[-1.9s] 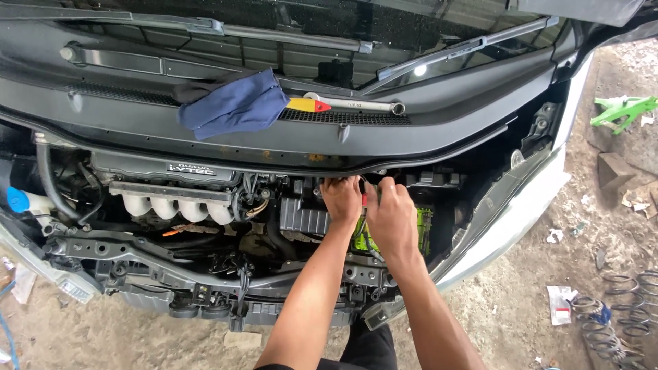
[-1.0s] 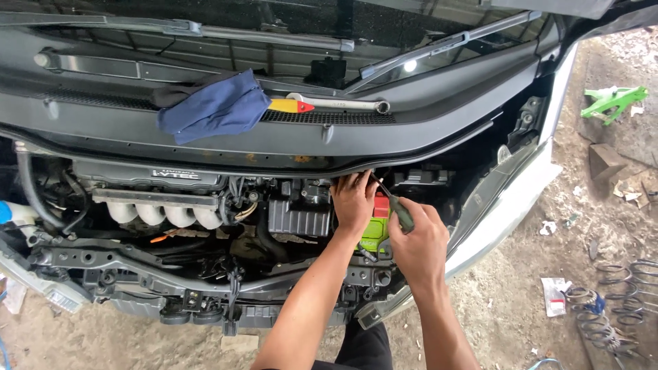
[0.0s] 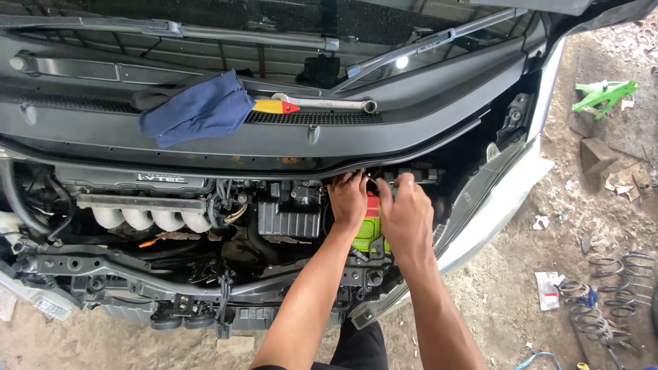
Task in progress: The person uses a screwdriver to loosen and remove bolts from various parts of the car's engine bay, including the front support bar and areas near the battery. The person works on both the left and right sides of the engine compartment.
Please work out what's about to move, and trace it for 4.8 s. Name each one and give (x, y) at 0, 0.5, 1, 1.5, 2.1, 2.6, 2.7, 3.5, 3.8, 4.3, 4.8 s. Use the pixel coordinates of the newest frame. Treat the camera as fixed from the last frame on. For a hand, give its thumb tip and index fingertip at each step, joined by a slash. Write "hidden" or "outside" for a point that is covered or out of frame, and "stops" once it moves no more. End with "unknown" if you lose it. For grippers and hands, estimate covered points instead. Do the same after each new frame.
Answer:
green-handled screwdriver: (382, 186) (378, 188) (381, 184) (380, 183) (379, 191) (419, 244) (446, 255) outside outside outside outside
left hand: (368, 179)/(364, 171) (367, 176)/(364, 169) (365, 177)/(364, 171) (366, 176)/(363, 169) (365, 179)/(364, 169) (393, 198)/(393, 184) (415, 205)/(408, 189) (552, 237)/(547, 219) (560, 244)/(552, 227) (579, 212)/(567, 196) (564, 137)/(557, 124)
right hand: (383, 182)/(395, 185) (371, 198)/(384, 182) (378, 187)/(391, 180) (373, 188)/(386, 175) (372, 198)/(384, 185) (412, 255)/(432, 243) (441, 267)/(460, 254) outside outside outside outside

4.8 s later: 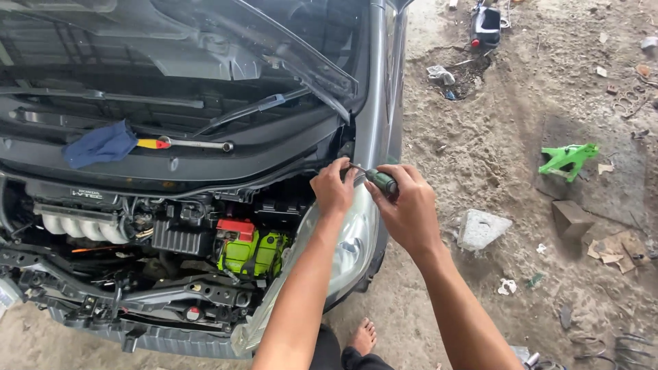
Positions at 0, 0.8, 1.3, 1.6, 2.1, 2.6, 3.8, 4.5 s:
green-handled screwdriver: (374, 177) (362, 159) (342, 140) (344, 136) (342, 135) (336, 130) (350, 144) (352, 132)
left hand: (356, 171)/(349, 160) (350, 161)/(344, 155) (344, 161)/(344, 154) (346, 158)/(346, 155) (347, 157)/(346, 153) (345, 158)/(345, 154) (347, 161)/(346, 154) (351, 149)/(351, 143)
right hand: (367, 183)/(378, 169) (357, 163)/(370, 155) (328, 134)/(346, 134) (333, 134)/(346, 127) (347, 121)/(343, 126) (338, 126)/(332, 108) (344, 146)/(358, 132) (347, 133)/(356, 127)

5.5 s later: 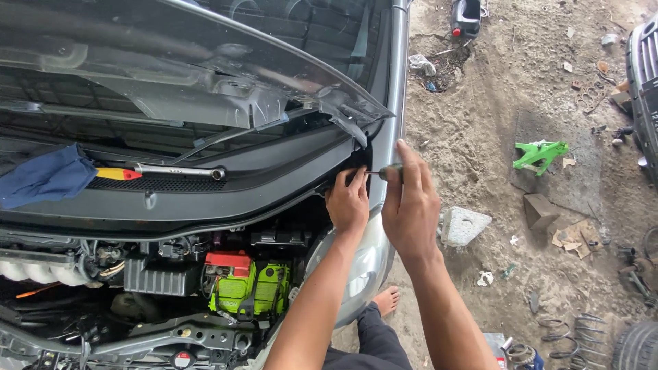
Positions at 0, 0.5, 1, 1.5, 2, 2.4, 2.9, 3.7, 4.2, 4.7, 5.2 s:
green-handled screwdriver: (387, 173) (389, 175) (394, 173) (396, 173) (387, 173) (382, 170) (374, 190) (336, 300) outside (184, 363) (186, 328)
left hand: (365, 177)/(365, 168) (366, 177)/(364, 166) (365, 177)/(364, 166) (364, 176)/(363, 166) (364, 176)/(363, 166) (364, 177)/(362, 166) (362, 178)/(362, 166) (309, 265)/(310, 253) (224, 330)/(218, 314) (199, 303)/(197, 289) (200, 285)/(201, 275)
right hand: (395, 169)/(400, 139) (400, 160)/(404, 163) (402, 163)/(422, 171) (385, 176)/(409, 167) (382, 170)/(410, 163) (379, 149)/(408, 159) (367, 198)/(388, 185) (324, 302)/(345, 292) outside outside/(197, 358) (182, 341)/(201, 325)

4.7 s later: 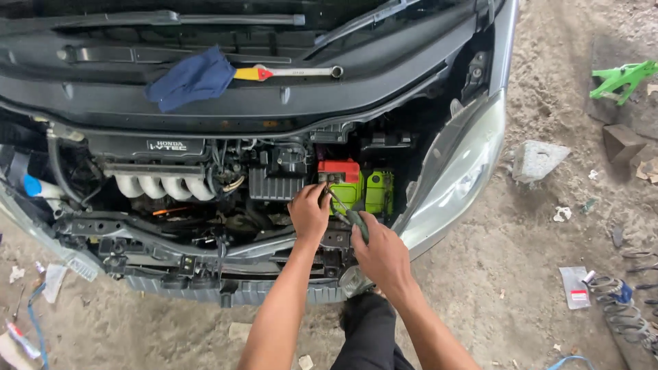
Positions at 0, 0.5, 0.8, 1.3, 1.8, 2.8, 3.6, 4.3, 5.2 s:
green-handled screwdriver: (353, 217) (336, 201) (329, 191) (321, 172) (323, 172) (321, 170) (328, 176) (344, 231) (339, 237)
left hand: (329, 195)/(325, 183) (324, 183)/(323, 175) (326, 183)/(324, 176) (328, 182)/(329, 183) (329, 181)/(330, 180) (329, 184)/(330, 181) (330, 186)/(330, 180) (338, 231)/(339, 219) (343, 243)/(340, 239)
right hand: (356, 227)/(359, 216) (338, 209)/(346, 201) (323, 209)/(340, 196) (313, 169)/(335, 168) (327, 184)/(339, 159) (312, 169)/(332, 174) (319, 179)/(336, 175) (338, 239)/(345, 232) (334, 244)/(343, 256)

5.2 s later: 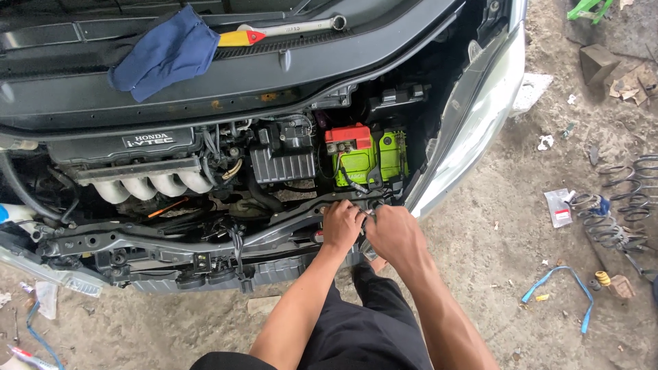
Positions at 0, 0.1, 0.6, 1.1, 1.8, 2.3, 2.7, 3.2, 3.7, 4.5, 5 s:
green-handled screwdriver: (371, 214) (367, 210) (366, 211) (385, 215) (375, 222) (374, 218) (377, 220) (380, 224) (386, 223) (374, 201) (367, 192)
left hand: (363, 214)/(358, 210) (360, 217)/(358, 210) (359, 216)/(359, 212) (360, 212)/(359, 205) (357, 214)/(358, 205) (357, 213)/(359, 203) (355, 213)/(358, 203) (356, 214)/(358, 205) (361, 212)/(355, 204) (369, 201)/(362, 196) (363, 195)/(361, 199)
right hand: (369, 223)/(377, 232) (361, 216)/(370, 222) (364, 229)/(371, 218) (381, 220)/(395, 215) (372, 228)/(381, 226) (369, 224)/(375, 214) (371, 220)/(384, 216) (381, 231)/(388, 215) (384, 228)/(385, 220) (368, 195)/(386, 197) (362, 190)/(372, 179)

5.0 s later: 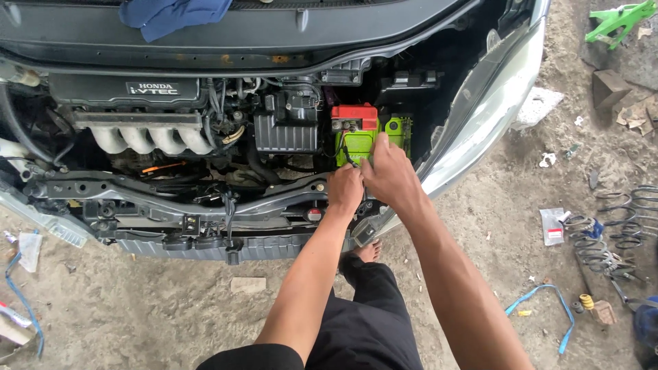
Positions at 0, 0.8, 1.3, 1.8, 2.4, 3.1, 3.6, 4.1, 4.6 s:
green-handled screwdriver: (367, 164) (365, 173) (364, 178) (395, 218) (392, 220) (378, 211) (376, 201) (383, 203) (382, 208)
left hand: (362, 177)/(359, 180) (359, 177)/(356, 184) (360, 177)/(358, 182) (373, 212)/(368, 202) (378, 239)/(374, 209) (377, 221)/(372, 207) (375, 209)/(373, 212) stops
right hand: (362, 161)/(374, 152) (357, 166)/(377, 161) (365, 176)/(369, 165) (394, 220)/(399, 216) (391, 225)/(395, 217) (375, 216)/(384, 220) (371, 204)/(384, 194) (378, 202)/(397, 203) (373, 210)/(394, 208)

